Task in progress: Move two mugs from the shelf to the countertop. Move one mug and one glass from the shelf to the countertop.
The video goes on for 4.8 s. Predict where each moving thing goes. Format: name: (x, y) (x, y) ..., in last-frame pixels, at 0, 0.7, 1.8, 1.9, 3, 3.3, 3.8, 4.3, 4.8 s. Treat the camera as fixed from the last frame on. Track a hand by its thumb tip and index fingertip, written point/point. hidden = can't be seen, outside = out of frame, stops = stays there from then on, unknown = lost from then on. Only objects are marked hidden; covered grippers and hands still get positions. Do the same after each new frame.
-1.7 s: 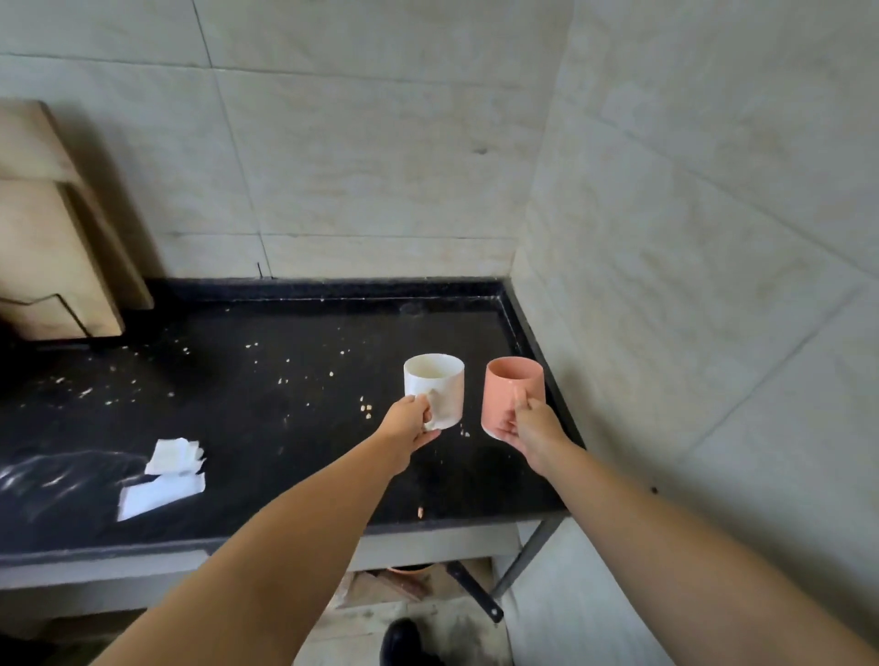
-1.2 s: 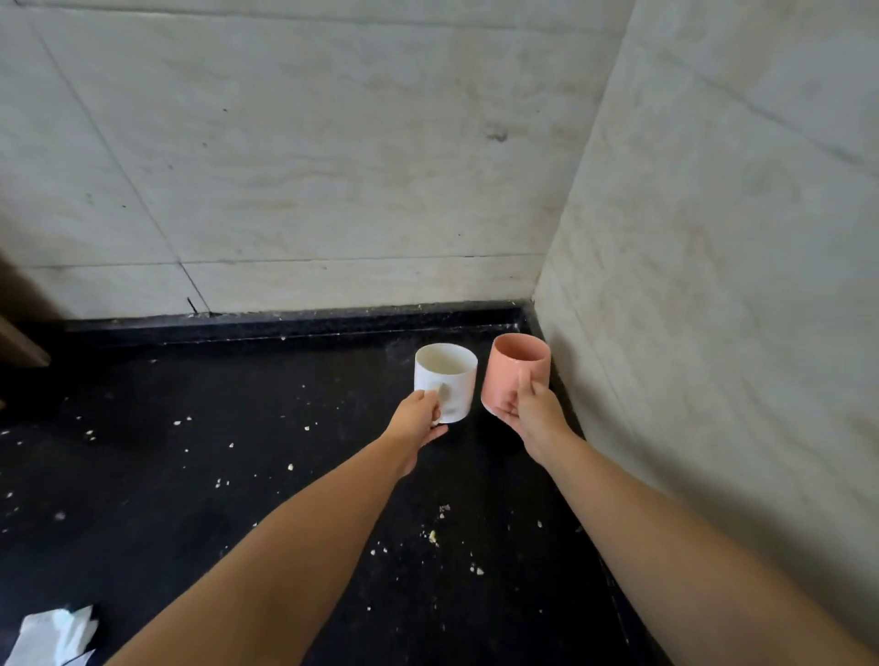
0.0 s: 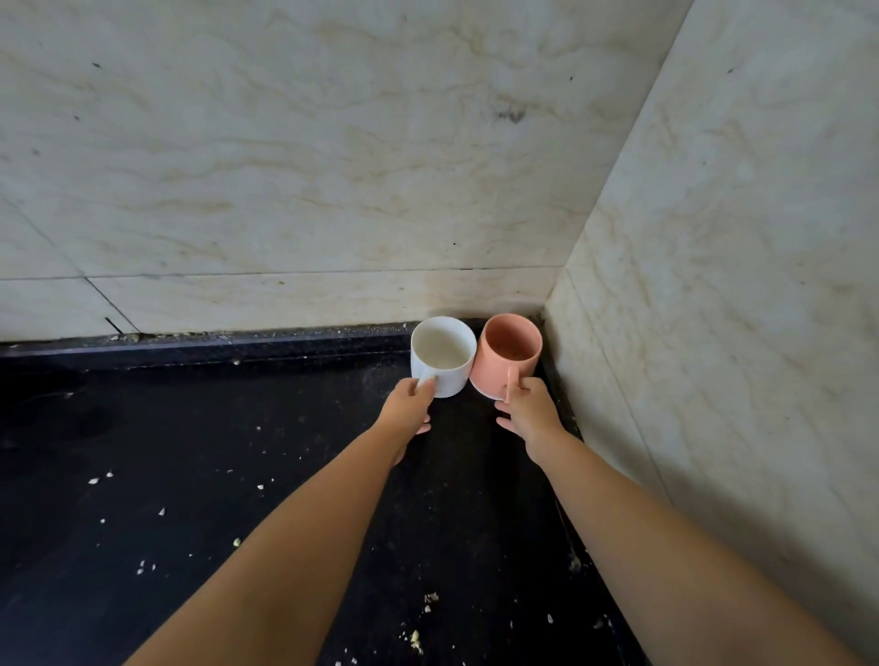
white ceramic mug with print: (442, 356) (433, 382) stops
left hand: (430, 376)/(429, 384) (327, 414)/(310, 365) unknown
right hand: (510, 371)/(508, 378) (418, 401)/(401, 347) unknown

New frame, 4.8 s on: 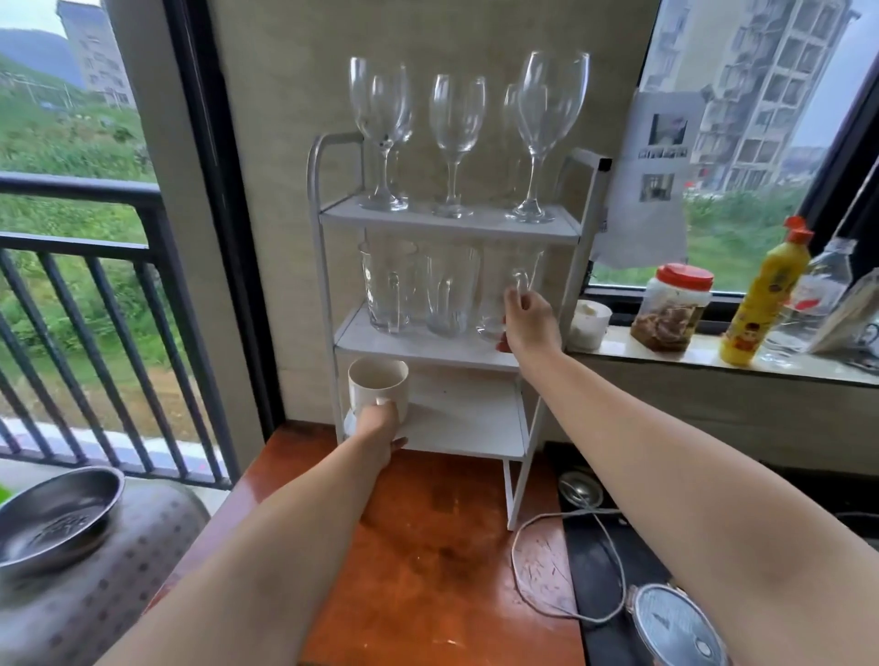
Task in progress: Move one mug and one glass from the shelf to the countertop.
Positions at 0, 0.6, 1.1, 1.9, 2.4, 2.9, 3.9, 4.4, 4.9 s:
cream-white ceramic mug: (379, 390) (383, 419) (341, 587) outside hidden hidden hidden hidden hidden
tall clear glass mug: (510, 294) (496, 335) (492, 576) hidden hidden hidden hidden hidden hidden
left hand: (388, 403)/(384, 405) (386, 429)/(397, 436) (339, 610)/(358, 619) outside unknown
right hand: (512, 285)/(501, 309) (511, 332)/(502, 359) (514, 554)/(493, 594) unknown

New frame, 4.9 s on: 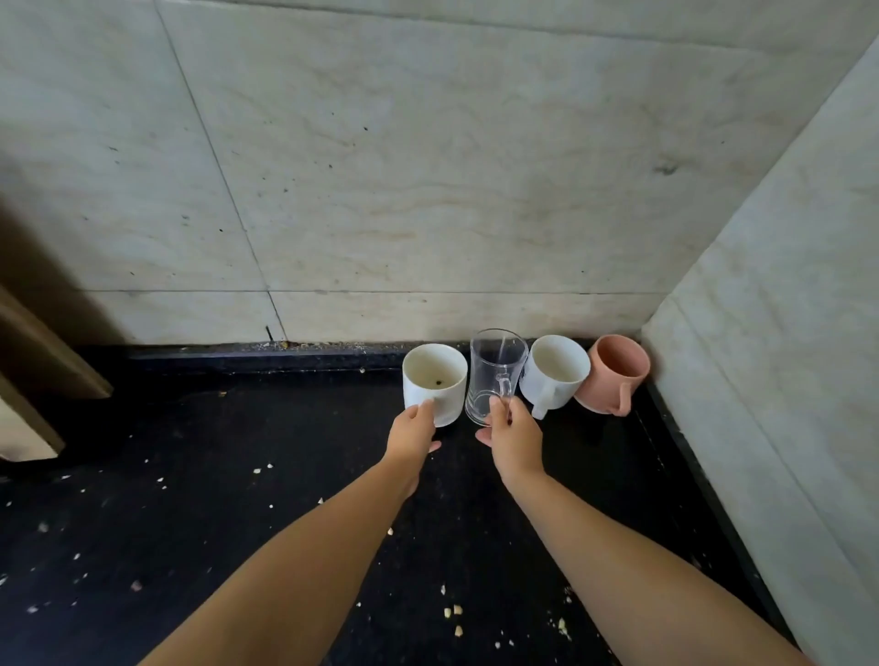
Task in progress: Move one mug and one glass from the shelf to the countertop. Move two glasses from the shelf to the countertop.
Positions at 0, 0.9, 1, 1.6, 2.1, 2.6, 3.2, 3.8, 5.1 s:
cream-white ceramic mug: (434, 383) (451, 375) stops
left hand: (427, 403)/(436, 408) (433, 396)/(432, 403) (424, 398)/(418, 399) (220, 551)/(202, 523) unknown
right hand: (496, 398)/(487, 408) (499, 398)/(509, 395) (510, 399)/(527, 394) (292, 530)/(274, 474) unknown

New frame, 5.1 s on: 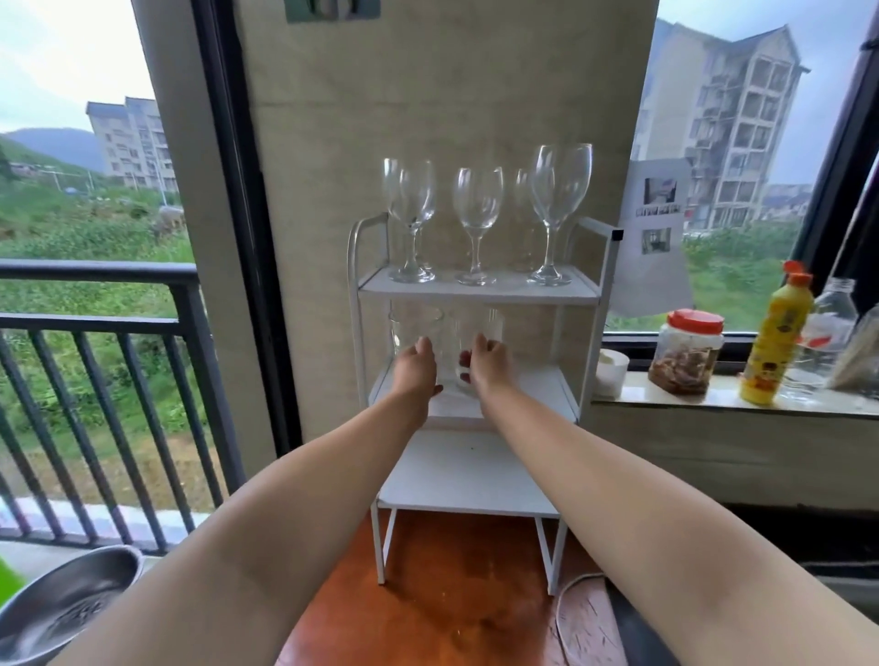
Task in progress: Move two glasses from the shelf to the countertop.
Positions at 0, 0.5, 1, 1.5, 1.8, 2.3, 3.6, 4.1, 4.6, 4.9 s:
faceted clear glass mug: (415, 341) (433, 368) (483, 572) outside hidden hidden hidden hidden hidden hidden
ribbed clear glass mug: (479, 342) (515, 366) (641, 596) hidden hidden hidden hidden hidden hidden hidden
left hand: (423, 343)/(441, 356) (436, 368)/(446, 377) (482, 567)/(510, 608) outside unknown
right hand: (479, 333)/(460, 356) (523, 352)/(507, 382) (665, 576)/(629, 631) unknown

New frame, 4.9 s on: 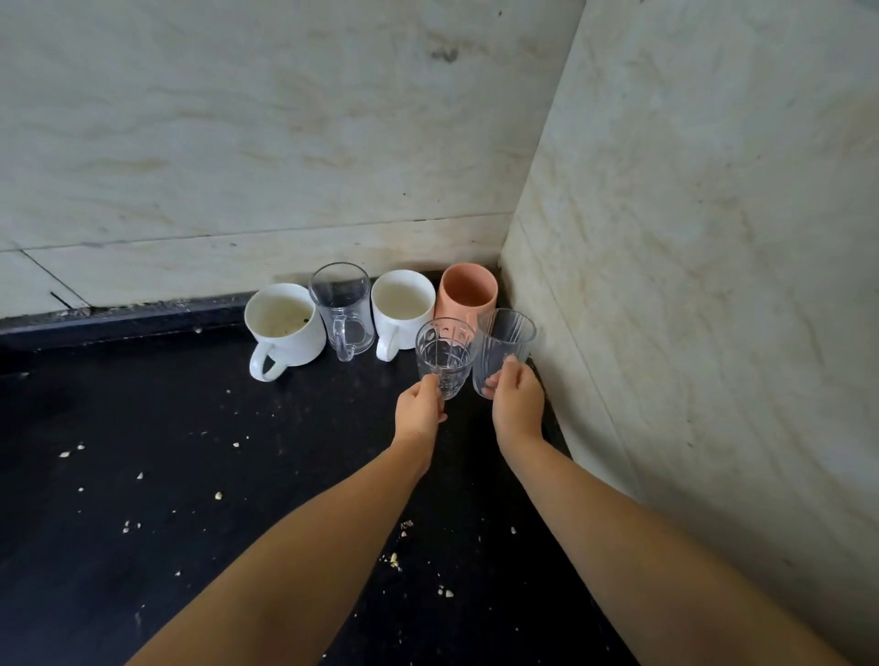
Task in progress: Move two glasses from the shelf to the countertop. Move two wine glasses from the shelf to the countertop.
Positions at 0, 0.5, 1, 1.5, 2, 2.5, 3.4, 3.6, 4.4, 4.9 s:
left hand: (436, 383)/(437, 400) (430, 384)/(434, 397) (409, 379)/(410, 381) (379, 379)/(371, 353) (95, 647)/(85, 594) unknown
right hand: (512, 358)/(492, 376) (506, 377)/(489, 384) (528, 384)/(522, 396) (456, 372)/(467, 345) (220, 557)/(214, 505) outside unknown

